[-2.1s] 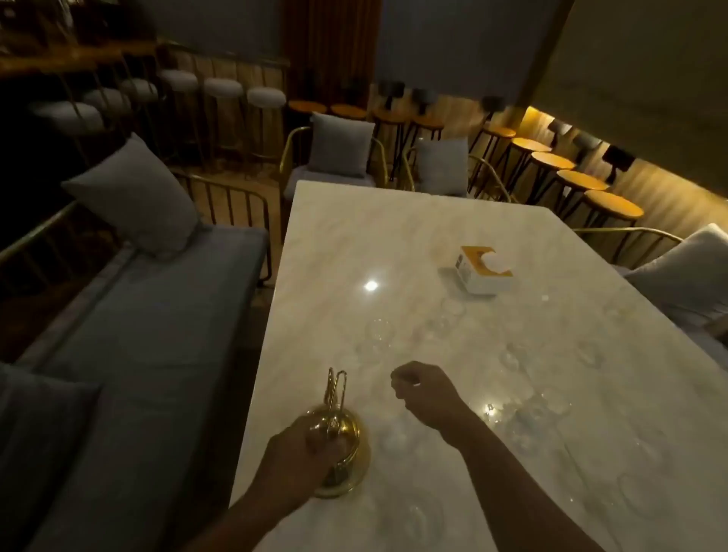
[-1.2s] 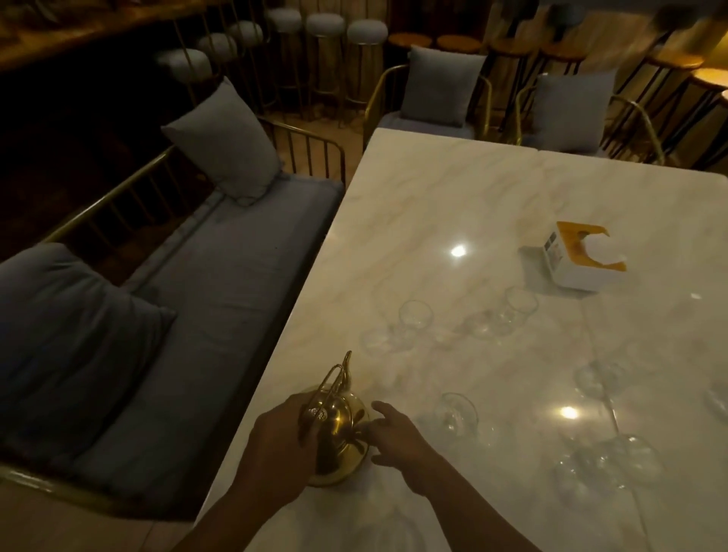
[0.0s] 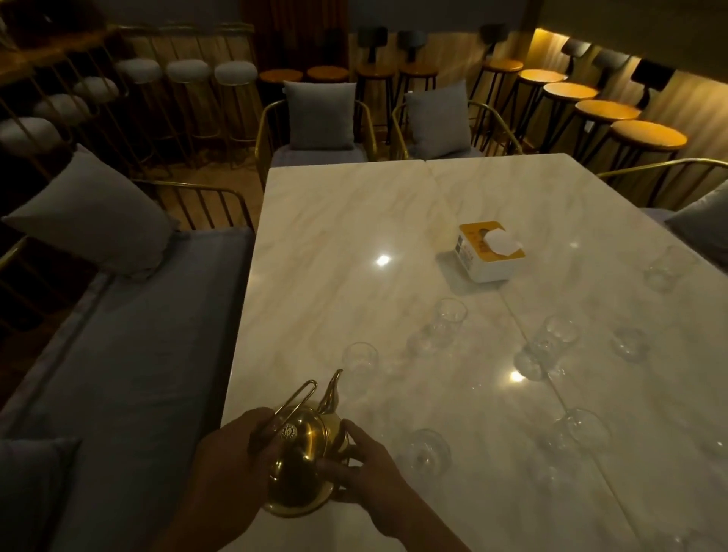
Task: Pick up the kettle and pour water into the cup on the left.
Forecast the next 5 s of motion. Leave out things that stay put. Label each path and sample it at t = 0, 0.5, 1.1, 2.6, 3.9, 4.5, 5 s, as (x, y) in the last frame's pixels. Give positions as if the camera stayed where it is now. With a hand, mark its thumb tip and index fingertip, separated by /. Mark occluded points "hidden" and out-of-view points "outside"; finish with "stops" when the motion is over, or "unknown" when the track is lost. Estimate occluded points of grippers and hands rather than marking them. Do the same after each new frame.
gold metal kettle: (301, 458) (299, 426) (296, 428) (295, 437) (294, 429) (297, 492) (324, 532)
left hand: (279, 444)/(288, 426) (284, 394)/(292, 383) (295, 378)/(292, 353) (303, 369)/(300, 345) (274, 396)/(278, 378) (284, 451)/(296, 426) (328, 475)/(340, 442)
right hand: (313, 469)/(329, 421) (311, 434)/(327, 399) (313, 431)/(322, 409) (316, 433)/(326, 415) (305, 436)/(322, 404) (311, 499)/(333, 465) (335, 539)/(353, 506)

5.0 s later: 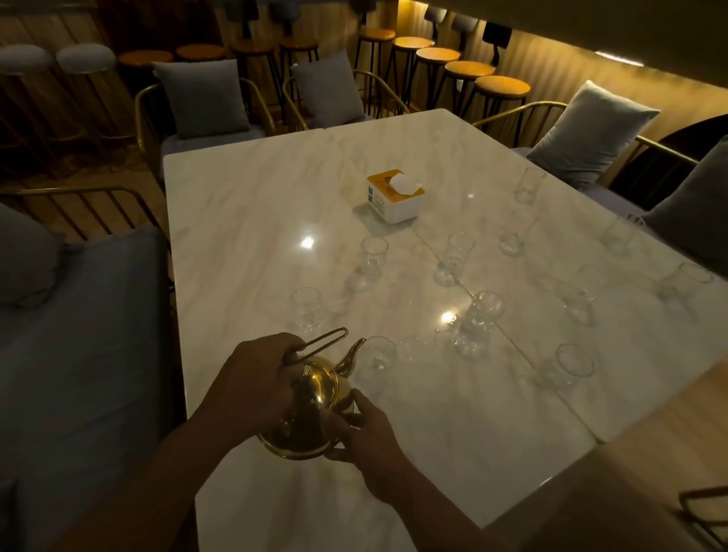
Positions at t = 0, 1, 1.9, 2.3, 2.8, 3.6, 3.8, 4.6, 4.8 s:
gold metal kettle: (307, 407) (325, 420) (318, 427) (320, 426) (322, 426) (326, 438) (310, 465) outside outside
left hand: (300, 359)/(303, 336) (336, 350)/(338, 323) (335, 348)/(334, 325) (334, 351)/(333, 325) (333, 353)/(333, 325) (302, 402)/(301, 375) (274, 432)/(274, 400) (274, 547)/(284, 507) (295, 546)/(302, 499)
right hand: (318, 412)/(327, 393) (342, 417)/(343, 407) (339, 420)/(337, 410) (340, 419)/(339, 407) (343, 421)/(343, 408) (341, 445)/(359, 407) (321, 472)/(339, 430) outside/(339, 518) outside/(342, 543)

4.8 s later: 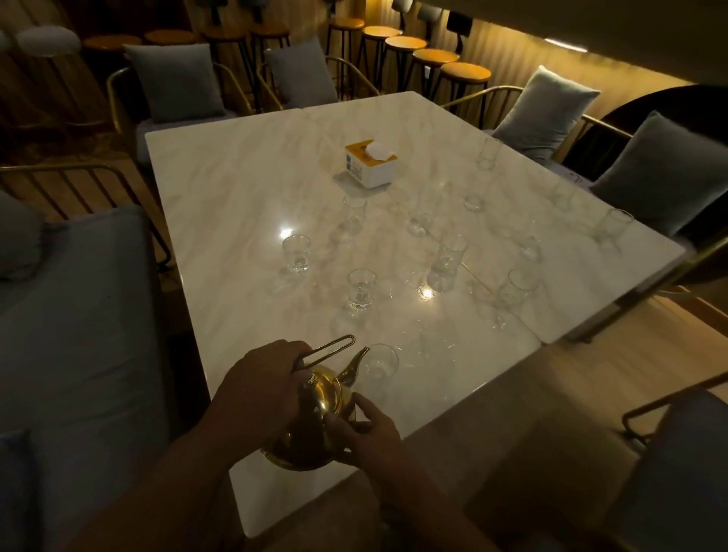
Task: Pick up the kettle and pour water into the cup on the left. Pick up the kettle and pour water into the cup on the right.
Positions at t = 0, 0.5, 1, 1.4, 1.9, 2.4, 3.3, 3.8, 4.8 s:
gold metal kettle: (309, 417) (317, 420) (310, 423) (303, 424) (299, 425) (296, 425) (294, 423) (301, 418) (399, 328)
left hand: (309, 365)/(312, 340) (328, 359)/(330, 333) (327, 352)/(328, 329) (324, 352)/(326, 335) (324, 355)/(326, 333) (321, 355)/(325, 336) (321, 357)/(324, 332) (311, 361)/(316, 335) (405, 271)/(382, 233)
right hand: (327, 423)/(341, 395) (336, 419)/(346, 398) (332, 418)/(338, 400) (327, 420)/(334, 404) (325, 421)/(330, 406) (322, 422)/(330, 405) (321, 421)/(330, 406) (323, 420)/(338, 398) (411, 247)/(395, 256)

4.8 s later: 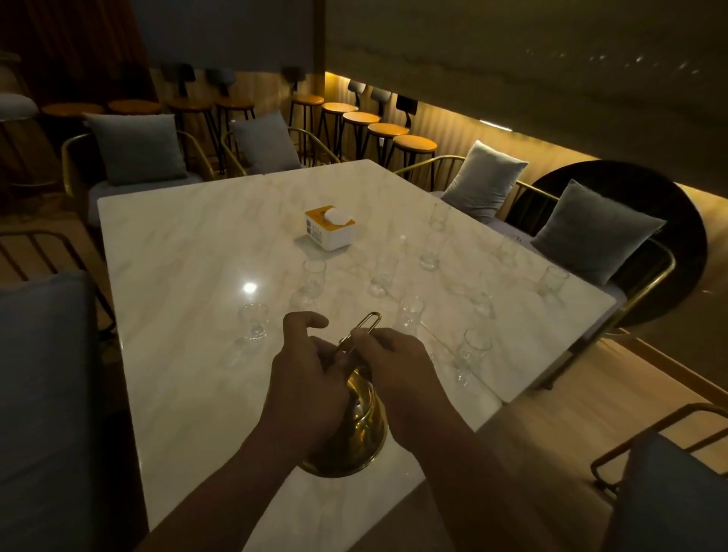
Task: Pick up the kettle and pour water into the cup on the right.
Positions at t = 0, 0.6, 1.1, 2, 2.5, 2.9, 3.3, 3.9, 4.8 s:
gold metal kettle: (350, 419) (489, 332) (534, 355) (544, 377) (551, 376) (553, 369) stops
left hand: (354, 357)/(330, 320) (447, 305)/(437, 298) (520, 349)/(507, 351) (537, 370)/(516, 369) (545, 373)/(516, 364) (543, 360)/(523, 354) (540, 354)/(525, 353) stops
right hand: (360, 331)/(345, 340) (497, 283)/(486, 289) (548, 311)/(537, 299) (563, 351)/(557, 321) (561, 342)/(551, 318) (557, 333)/(546, 313) (554, 330)/(545, 311) (551, 324)/(543, 307) (548, 324)/(541, 308)

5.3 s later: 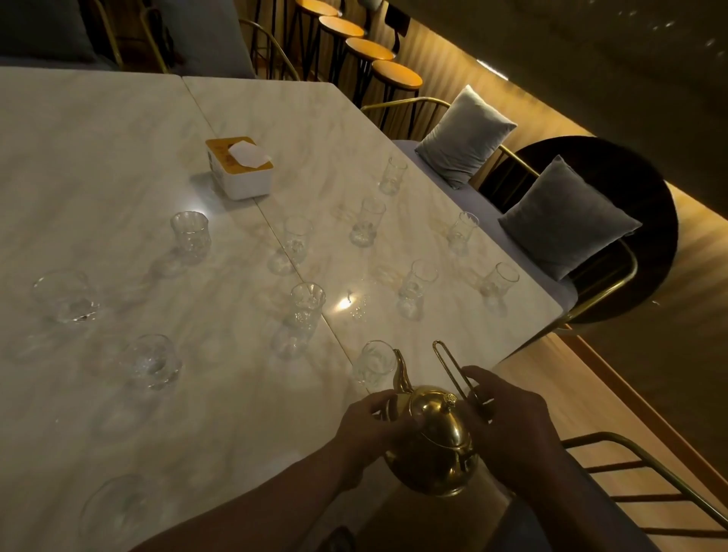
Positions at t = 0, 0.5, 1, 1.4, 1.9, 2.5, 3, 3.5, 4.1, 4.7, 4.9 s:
gold metal kettle: (431, 438) (398, 395) (352, 356) (350, 349) (355, 349) (361, 350) (362, 350) (362, 351) (353, 346) (340, 279) (327, 245)
left hand: (430, 421)/(414, 393) (394, 376)/(384, 353) (343, 329)/(341, 325) (337, 320)/(335, 322) (339, 320)/(336, 324) (342, 321)/(338, 326) (343, 322)/(338, 329) (344, 322)/(342, 331) (345, 322)/(339, 316) (333, 264)/(320, 254) (319, 229)/(302, 226)
right hand: (457, 400)/(460, 360) (429, 357)/(430, 315) (367, 292)/(370, 265) (357, 274)/(361, 253) (353, 271)/(360, 250) (357, 271)/(363, 250) (357, 271)/(363, 250) (358, 272)/(365, 250) (378, 290)/(379, 276) (364, 231)/(362, 206) (339, 200)/(334, 178)

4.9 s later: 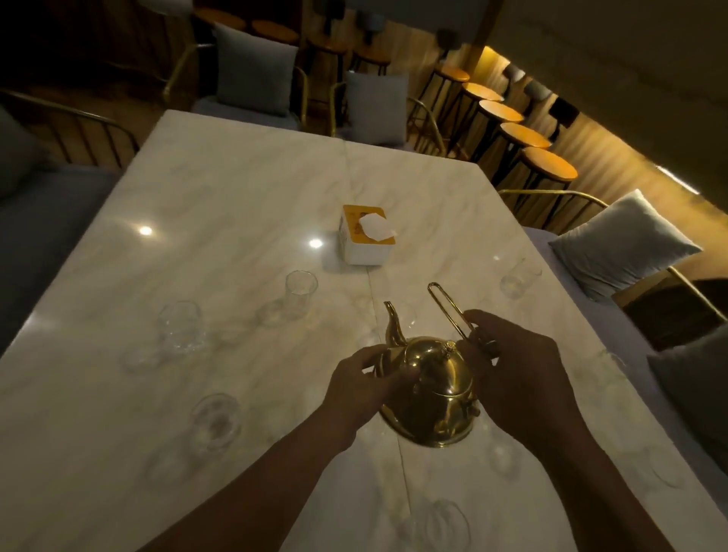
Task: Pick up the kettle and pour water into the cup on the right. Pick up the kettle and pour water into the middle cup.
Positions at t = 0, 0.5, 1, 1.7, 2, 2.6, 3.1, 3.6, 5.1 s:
gold metal kettle: (427, 389) (383, 320) (368, 318) (363, 317) (365, 316) (367, 317) (365, 316) (364, 316) (379, 313)
left hand: (423, 368)/(405, 346) (367, 305)/(358, 297) (347, 300)/(342, 298) (341, 297)/(338, 301) (342, 297)/(340, 302) (342, 298)/(342, 303) (342, 297)/(340, 302) (342, 296)/(340, 296) (382, 300)/(395, 267)
right hand: (459, 344)/(460, 314) (384, 267)/(379, 246) (358, 262)/(358, 247) (349, 256)/(351, 242) (348, 254)/(350, 240) (347, 254)/(349, 240) (345, 253)/(347, 237) (349, 258)/(352, 239) (384, 324)/(399, 307)

